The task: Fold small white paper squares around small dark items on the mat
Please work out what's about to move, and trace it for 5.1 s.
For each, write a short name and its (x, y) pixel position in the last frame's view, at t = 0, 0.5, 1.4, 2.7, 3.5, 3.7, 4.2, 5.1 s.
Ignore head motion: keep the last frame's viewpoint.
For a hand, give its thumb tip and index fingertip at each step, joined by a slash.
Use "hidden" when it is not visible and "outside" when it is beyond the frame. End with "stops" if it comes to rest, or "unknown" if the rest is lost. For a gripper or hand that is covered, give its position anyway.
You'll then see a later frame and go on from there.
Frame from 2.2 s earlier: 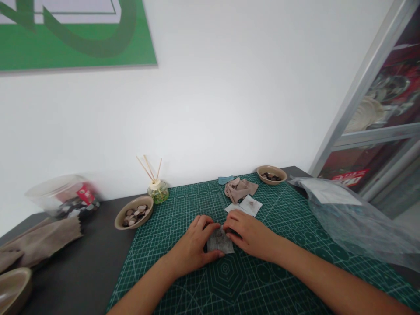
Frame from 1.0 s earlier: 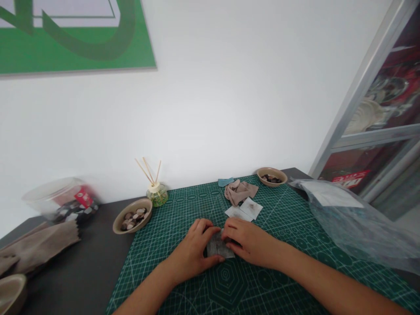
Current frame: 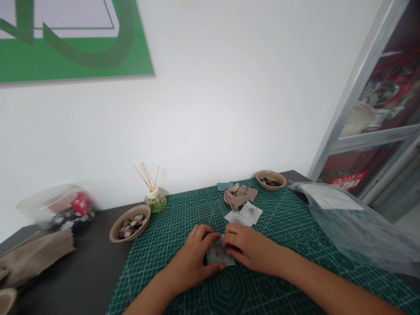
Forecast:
translucent white paper square with dark marks: (219, 253) (219, 253) (220, 252) (220, 250) (202, 223) (203, 220) (207, 211) (207, 211)
white paper square with dark spot: (236, 218) (236, 218) (236, 218) (236, 218) (227, 221) (216, 239) (219, 245) (220, 253)
left hand: (219, 268)/(223, 239) (219, 268)/(223, 239) (221, 266)/(224, 241) (221, 265)/(224, 238) (200, 232)/(201, 226) (200, 231)/(202, 223) (215, 252)/(221, 236) (221, 265)/(222, 245)
right hand: (228, 251)/(224, 251) (228, 250)/(223, 248) (229, 249)/(221, 247) (230, 236)/(225, 236) (234, 238)/(226, 235) (226, 257)/(220, 256) (228, 244)/(224, 244) (230, 254)/(222, 253)

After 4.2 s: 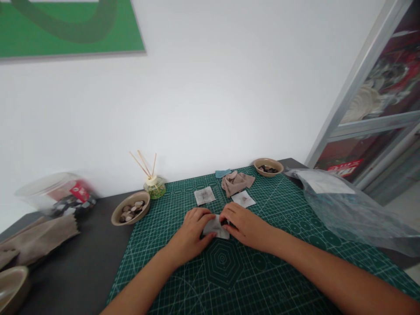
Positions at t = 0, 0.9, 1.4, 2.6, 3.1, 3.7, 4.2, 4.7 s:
left hand: (212, 233)/(218, 219) (217, 244)/(219, 227) stops
right hand: (225, 226)/(221, 226) (226, 235)/(219, 233) (225, 233)/(218, 236) (224, 232)/(219, 232) (225, 238)/(220, 237) (225, 232)/(221, 231) (225, 237)/(221, 236) (223, 239)/(220, 237)

